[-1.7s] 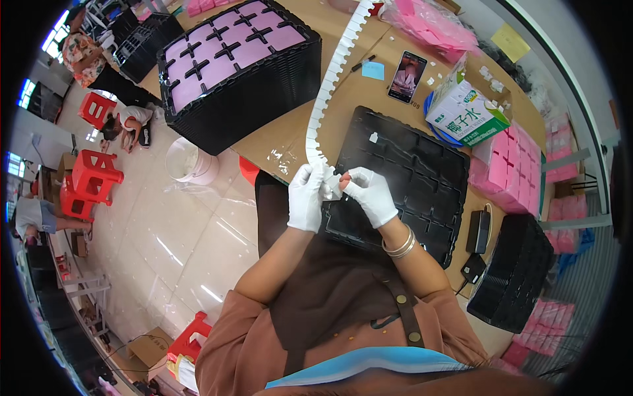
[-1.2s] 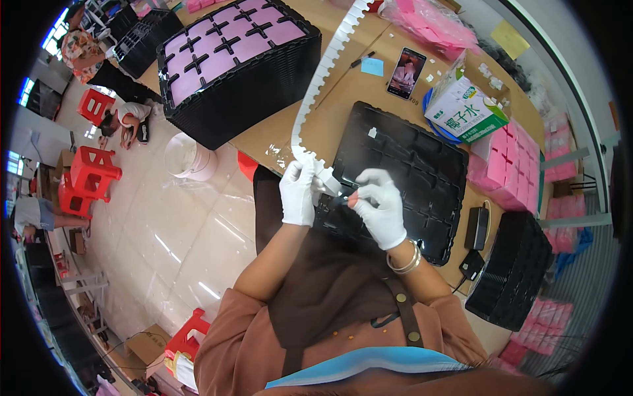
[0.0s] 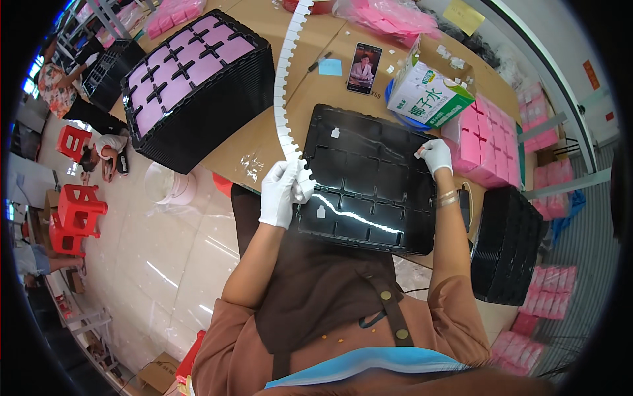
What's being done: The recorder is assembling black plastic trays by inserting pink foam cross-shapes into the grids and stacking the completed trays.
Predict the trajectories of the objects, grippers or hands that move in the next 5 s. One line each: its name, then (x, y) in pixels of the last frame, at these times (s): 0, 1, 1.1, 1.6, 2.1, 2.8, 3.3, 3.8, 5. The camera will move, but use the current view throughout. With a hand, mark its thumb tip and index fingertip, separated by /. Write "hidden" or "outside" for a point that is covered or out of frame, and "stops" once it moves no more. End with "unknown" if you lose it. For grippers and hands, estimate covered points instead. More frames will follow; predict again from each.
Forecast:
long white strip of adhesive tabs: (281, 84) (270, 91) (258, 88) (269, 82) (315, 88) (303, 85) stops
small white adhesive tab: hidden (402, 209) (413, 223) (409, 234) hidden hidden hidden hidden hidden
left hand: (294, 161)/(300, 168) (275, 164)/(281, 165) (268, 164)/(273, 165) (268, 165)/(273, 167) (296, 182)/(287, 164) (320, 200)/(318, 188) (321, 200)/(319, 190) (321, 198)/(319, 190) (305, 206)/(301, 188)
right hand: (417, 152)/(420, 151) (407, 206)/(407, 207) (421, 215)/(418, 216) (410, 232)/(413, 231) (422, 153)/(422, 152) (421, 156)/(419, 153) (421, 153)/(422, 154) (347, 130)/(346, 132) (332, 205)/(330, 204)

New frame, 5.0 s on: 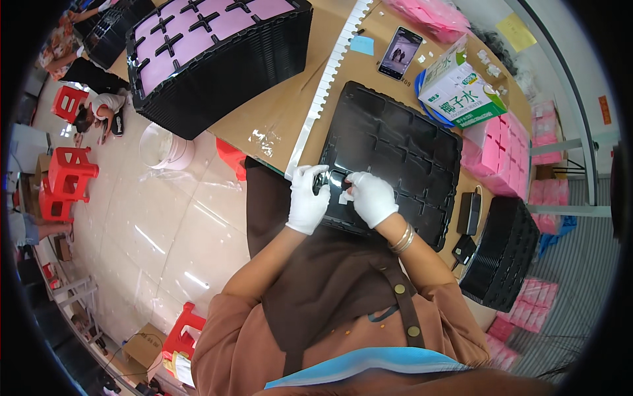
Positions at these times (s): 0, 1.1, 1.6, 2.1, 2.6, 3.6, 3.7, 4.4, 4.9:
pink foam sheet with cross cutouts: hidden hidden hidden (510, 150) (493, 145) (410, 175) (413, 174) (405, 175) (406, 174)
left hand: (324, 187)/(323, 168) (322, 186)/(321, 168) (316, 188)/(316, 169) (317, 188)/(318, 170) (312, 165)/(311, 156) (369, 154)/(365, 149) (378, 161)/(377, 145) (371, 157)/(369, 131) (379, 172)/(385, 137)
right hand: (353, 191)/(351, 189) (494, 77)/(496, 71) (511, 112)/(512, 110) (490, 150)/(493, 147) (501, 149)/(504, 145) (444, 187)/(451, 179) (441, 188)/(450, 180) (424, 199)/(422, 196) (421, 202)/(418, 199)

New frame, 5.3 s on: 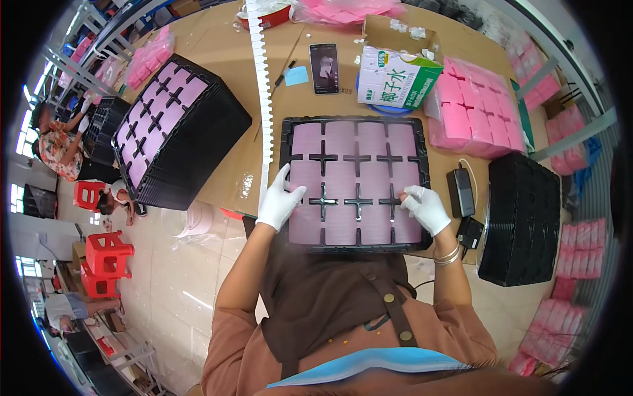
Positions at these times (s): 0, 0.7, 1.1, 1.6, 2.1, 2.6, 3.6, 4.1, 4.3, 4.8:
black plastic grid tray: (354, 183) (354, 183) (354, 183) (354, 183) (354, 183) (354, 183) (323, 159) (161, 119) (172, 110) (156, 123)
pink foam sheet with cross cutouts: (355, 182) (357, 182) (356, 181) (356, 182) (355, 182) (355, 182) (317, 159) (157, 119) (170, 110) (155, 123)
left hand: (303, 187)/(288, 167) (353, 165)/(347, 146) (327, 160)/(316, 141) (318, 170)/(316, 150) (318, 204)/(311, 191) (305, 250)/(306, 226) (236, 220)/(220, 207) (135, 178)/(131, 179) (138, 172)/(133, 174) (194, 152)/(190, 145)
right hand: (402, 198)/(400, 195) (395, 133)/(393, 131) (403, 135)/(404, 131) (414, 137)/(412, 137) (398, 194)/(401, 176) (403, 256)/(406, 223) (455, 214)/(446, 195) (380, 218)/(378, 214) (380, 211)/(379, 207) (383, 213)/(381, 210)

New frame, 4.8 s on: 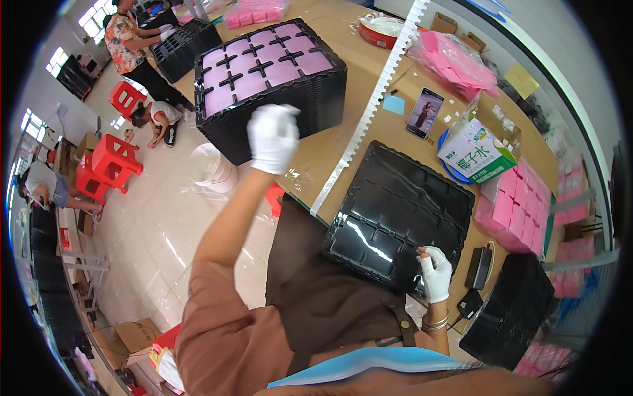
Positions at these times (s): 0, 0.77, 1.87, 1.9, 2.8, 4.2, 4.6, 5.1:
long white strip of adhesive tabs: (381, 91) (359, 94) (359, 104) (360, 104) (357, 100) (377, 109) (374, 114) (364, 112)
small white adhesive tab: hidden hidden hidden hidden hidden (397, 219) (429, 272) (440, 269)
left hand: (288, 119)/(290, 111) (347, 159)/(348, 165) (350, 163)/(354, 167) (351, 160)/(356, 164) (352, 164)/(355, 172) (365, 167)/(369, 170) (352, 201)/(348, 176) (345, 214)/(343, 196)
right hand: (421, 255)/(420, 252) (355, 186)/(356, 183) (363, 182)/(363, 181) (365, 184)/(365, 183) (367, 191)/(368, 186) (409, 216)/(412, 215) (435, 270)/(435, 269) (448, 264)/(447, 264)

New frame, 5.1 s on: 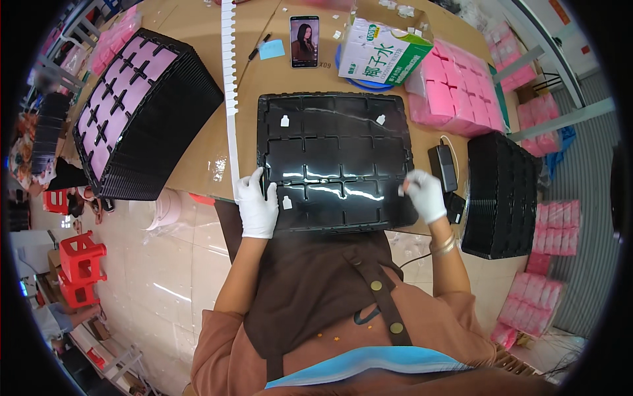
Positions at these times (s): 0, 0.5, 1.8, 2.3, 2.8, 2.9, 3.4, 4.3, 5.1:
pink foam sheet with cross cutouts: hidden hidden hidden hidden hidden hidden hidden (450, 83) (339, 170)
left hand: (271, 186)/(259, 169) (273, 186)/(261, 170) (280, 186)/(265, 169) (280, 186)/(267, 168) (280, 183)/(266, 167) (280, 184)/(266, 167) (275, 186)/(262, 169) (304, 181)/(297, 163) (281, 162)/(287, 163)
right hand: (406, 182)/(405, 182) (389, 117)/(388, 116) (296, 114)/(297, 113) (304, 146)/(302, 147) (298, 194)/(298, 193) (295, 195)/(296, 194) (385, 24)/(383, 22) (458, 104)/(458, 100) (399, 155)/(401, 145)

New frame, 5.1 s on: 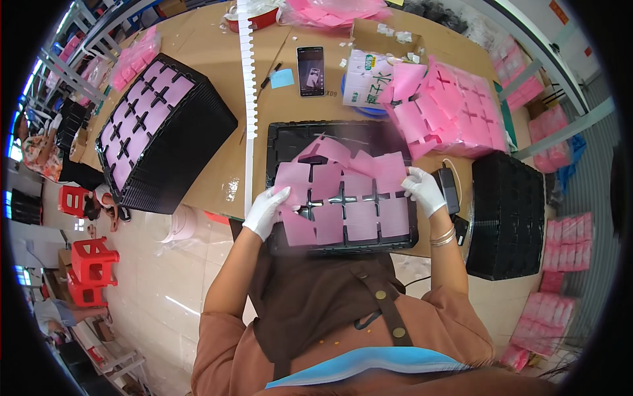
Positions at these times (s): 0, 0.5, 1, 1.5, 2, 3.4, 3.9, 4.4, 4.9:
pink foam sheet with cross cutouts: (343, 194) (339, 193) (349, 195) (339, 180) stops
left hand: (289, 186)/(295, 186) (288, 181)/(293, 168) (263, 203)/(267, 172) (284, 176)/(280, 162) (291, 174)/(279, 159) (307, 167)/(296, 142) (298, 210)/(295, 201) (299, 252)/(298, 226) (281, 231)/(273, 220)
right hand: (402, 179)/(405, 169) (405, 175)/(407, 175) (480, 171)/(462, 177) (414, 133)/(406, 135) (404, 175)/(411, 170) (388, 138)/(388, 135) (388, 200)/(390, 186) (388, 259)/(390, 225) (416, 211)/(420, 208)

